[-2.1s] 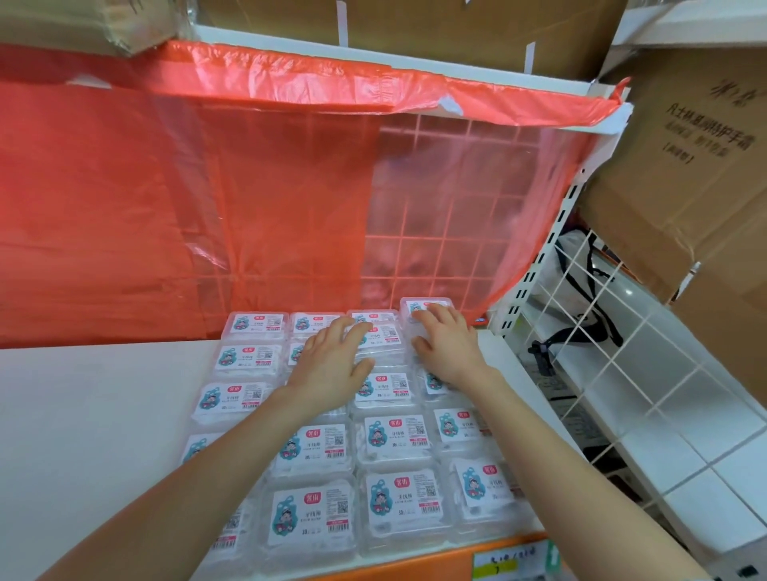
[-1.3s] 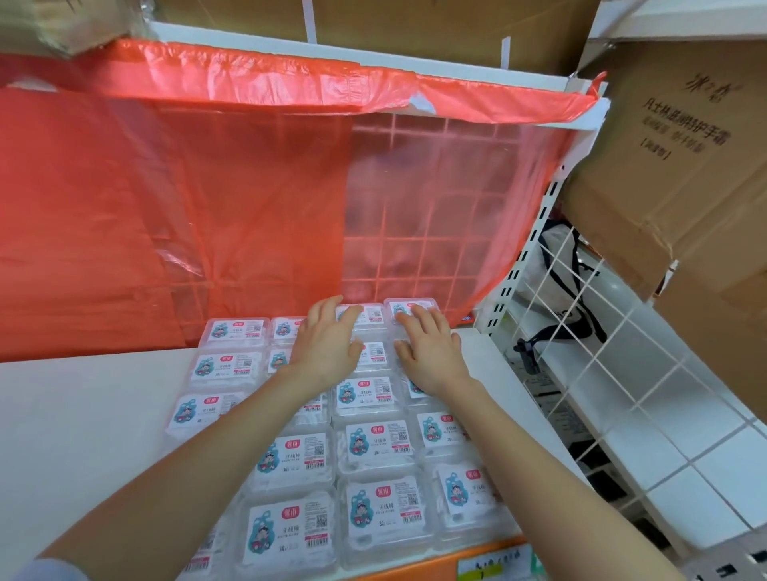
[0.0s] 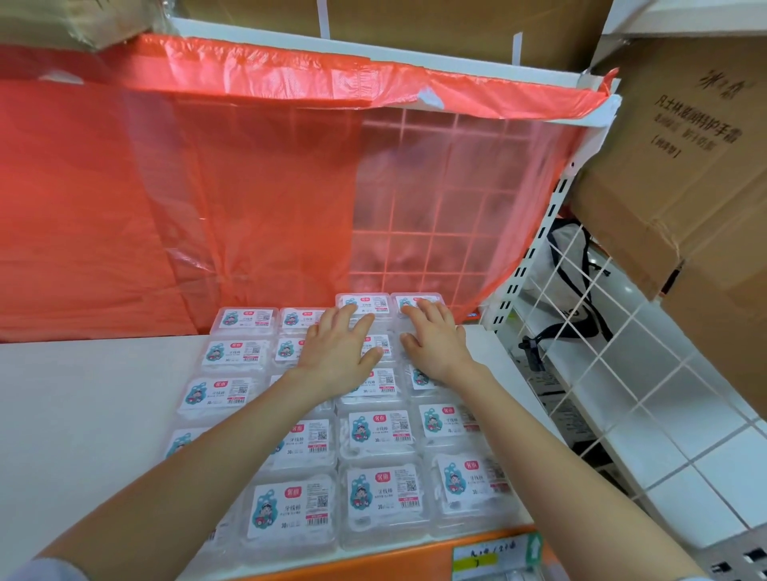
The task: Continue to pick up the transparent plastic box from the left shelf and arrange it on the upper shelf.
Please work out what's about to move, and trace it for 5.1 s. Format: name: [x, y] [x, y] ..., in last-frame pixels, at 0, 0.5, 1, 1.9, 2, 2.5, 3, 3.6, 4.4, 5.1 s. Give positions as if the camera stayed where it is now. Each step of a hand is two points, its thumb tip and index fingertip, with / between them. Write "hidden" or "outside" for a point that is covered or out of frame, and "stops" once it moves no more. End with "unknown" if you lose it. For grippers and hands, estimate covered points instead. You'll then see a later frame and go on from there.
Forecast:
left hand: [379, 344]/[370, 306] [363, 338]/[356, 299] [179, 385]/[185, 333] unknown
right hand: [406, 331]/[404, 304] [386, 328]/[386, 298] [202, 368]/[213, 332] outside outside outside outside outside outside outside

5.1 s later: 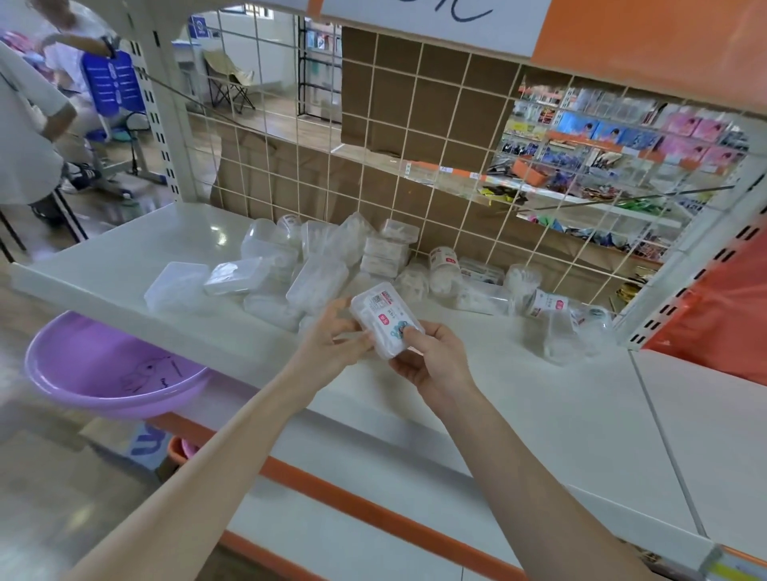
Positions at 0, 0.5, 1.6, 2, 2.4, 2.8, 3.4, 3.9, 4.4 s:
clear plastic box with label: [386, 319] [382, 359] [418, 345] [427, 340] [427, 340] [427, 340] [431, 357] [440, 359] [507, 406]
clear plastic box with label: [318, 283] [318, 283] [332, 261] [371, 305] [381, 314] [390, 332] [519, 391] [532, 404] [564, 416]
left hand: [375, 332]/[367, 298] [368, 328]/[389, 332] [331, 273]/[324, 263] [353, 297]/[381, 302] [399, 337]/[396, 296] [376, 312]/[404, 328] [427, 369]/[435, 341] [431, 383]/[431, 343] [489, 425]/[462, 373]
right hand: [397, 332]/[406, 329] [396, 380]/[384, 320] [413, 366]/[421, 339] [416, 328]/[415, 313] [393, 334]/[394, 306] [393, 364]/[398, 292] [509, 403]/[523, 370] [529, 427]/[538, 395] [555, 437]/[567, 399]

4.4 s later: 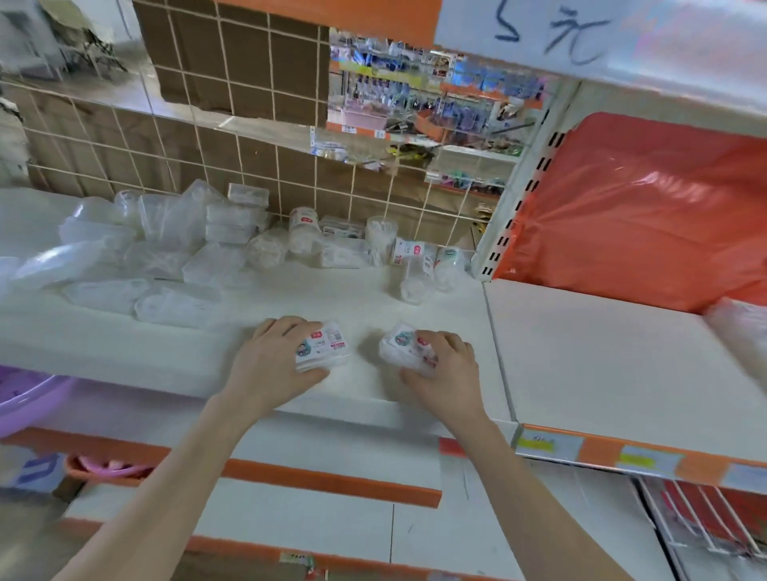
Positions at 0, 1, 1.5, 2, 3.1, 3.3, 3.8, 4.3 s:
clear plastic box with label: [319, 347] outside outside [762, 357] [740, 348] [739, 347] [733, 347] outside
clear plastic box with label: [409, 349] outside outside outside outside outside stops
left hand: [330, 369]/[318, 327] [761, 461]/[702, 396] [766, 378]/[742, 334] [739, 370]/[712, 339] [722, 358]/[695, 338] [722, 358]/[695, 338] [718, 359]/[695, 339] outside/[749, 294]
right hand: [401, 369]/[414, 334] outside outside outside outside outside outside outside

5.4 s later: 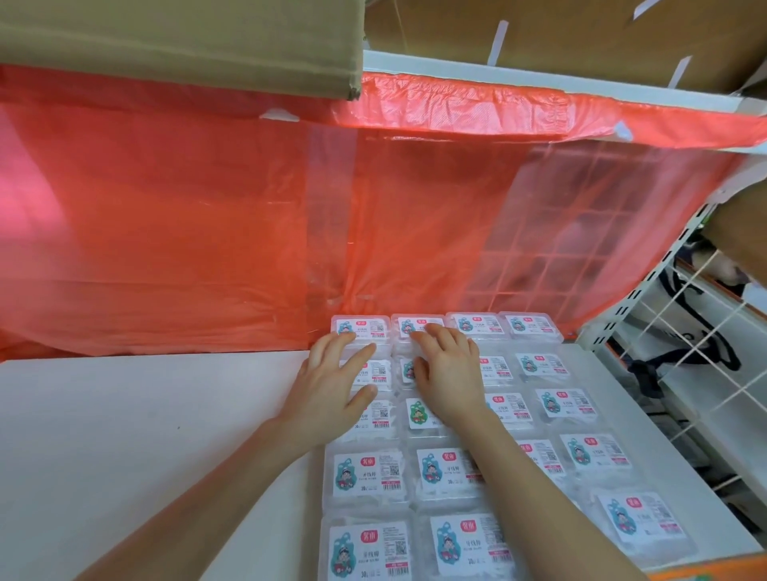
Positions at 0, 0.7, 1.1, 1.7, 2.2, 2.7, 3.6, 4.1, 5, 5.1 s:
left hand: [374, 382]/[370, 342] [377, 378]/[376, 335] [361, 375]/[352, 337] outside outside outside outside outside outside outside
right hand: [422, 365]/[414, 341] [417, 354]/[411, 324] [374, 365]/[374, 331] outside/[6, 497] outside outside outside outside outside outside

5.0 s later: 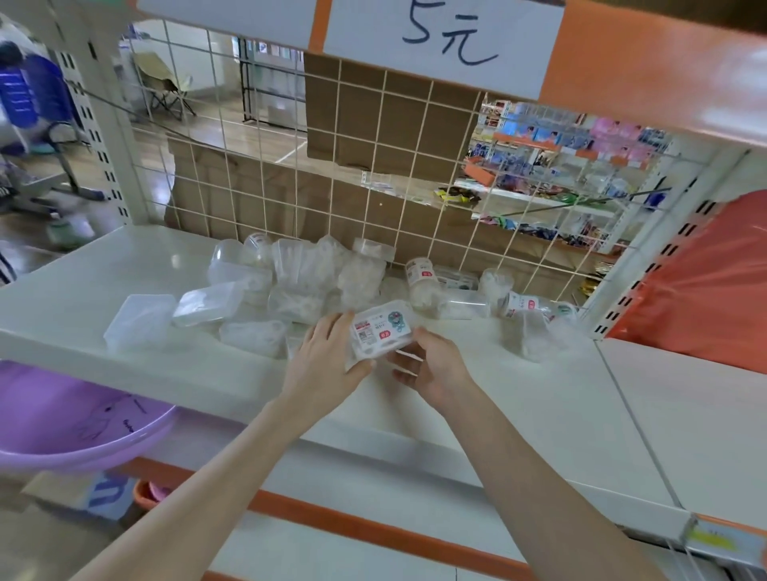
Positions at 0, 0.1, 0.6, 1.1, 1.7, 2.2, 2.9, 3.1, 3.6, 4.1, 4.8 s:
clear plastic box with label: [381, 329] [381, 330] [391, 339] [388, 367] [406, 365] [409, 359] hidden hidden hidden [416, 369] [416, 379]
clear plastic box with label: [297, 346] [297, 346] [297, 346] [297, 346] [321, 351] [369, 331] [395, 321] [377, 323] [391, 378] [486, 388] [479, 389]
left hand: [374, 355]/[352, 303] [375, 356]/[353, 304] [381, 366]/[371, 310] [387, 391]/[377, 333] [350, 368]/[333, 321] [398, 355]/[370, 309] [386, 346]/[375, 321] [379, 344]/[378, 327] [381, 369]/[394, 370] [416, 385]/[415, 348] [409, 395]/[416, 356]
right hand: [412, 331]/[397, 332] [410, 327]/[399, 328] [401, 329]/[391, 330] [389, 383]/[388, 341] [404, 382]/[412, 364] [412, 356]/[409, 342] [406, 337]/[420, 332] [391, 346]/[399, 346] [393, 401]/[386, 339] [473, 415]/[491, 377] [478, 416]/[488, 386]

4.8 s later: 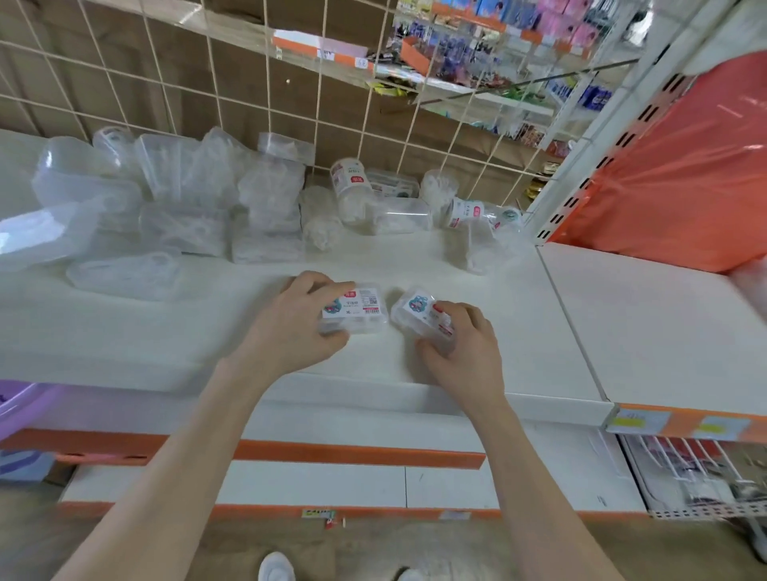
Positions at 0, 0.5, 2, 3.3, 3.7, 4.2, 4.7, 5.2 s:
clear plastic box with label: [352, 309] [448, 359] outside outside outside outside outside outside
clear plastic box with label: [424, 316] [610, 405] outside outside outside stops
left hand: [344, 330]/[351, 283] [465, 400]/[431, 335] outside outside outside outside outside outside
right hand: [424, 342]/[433, 308] [566, 406]/[567, 365] outside outside outside outside outside outside

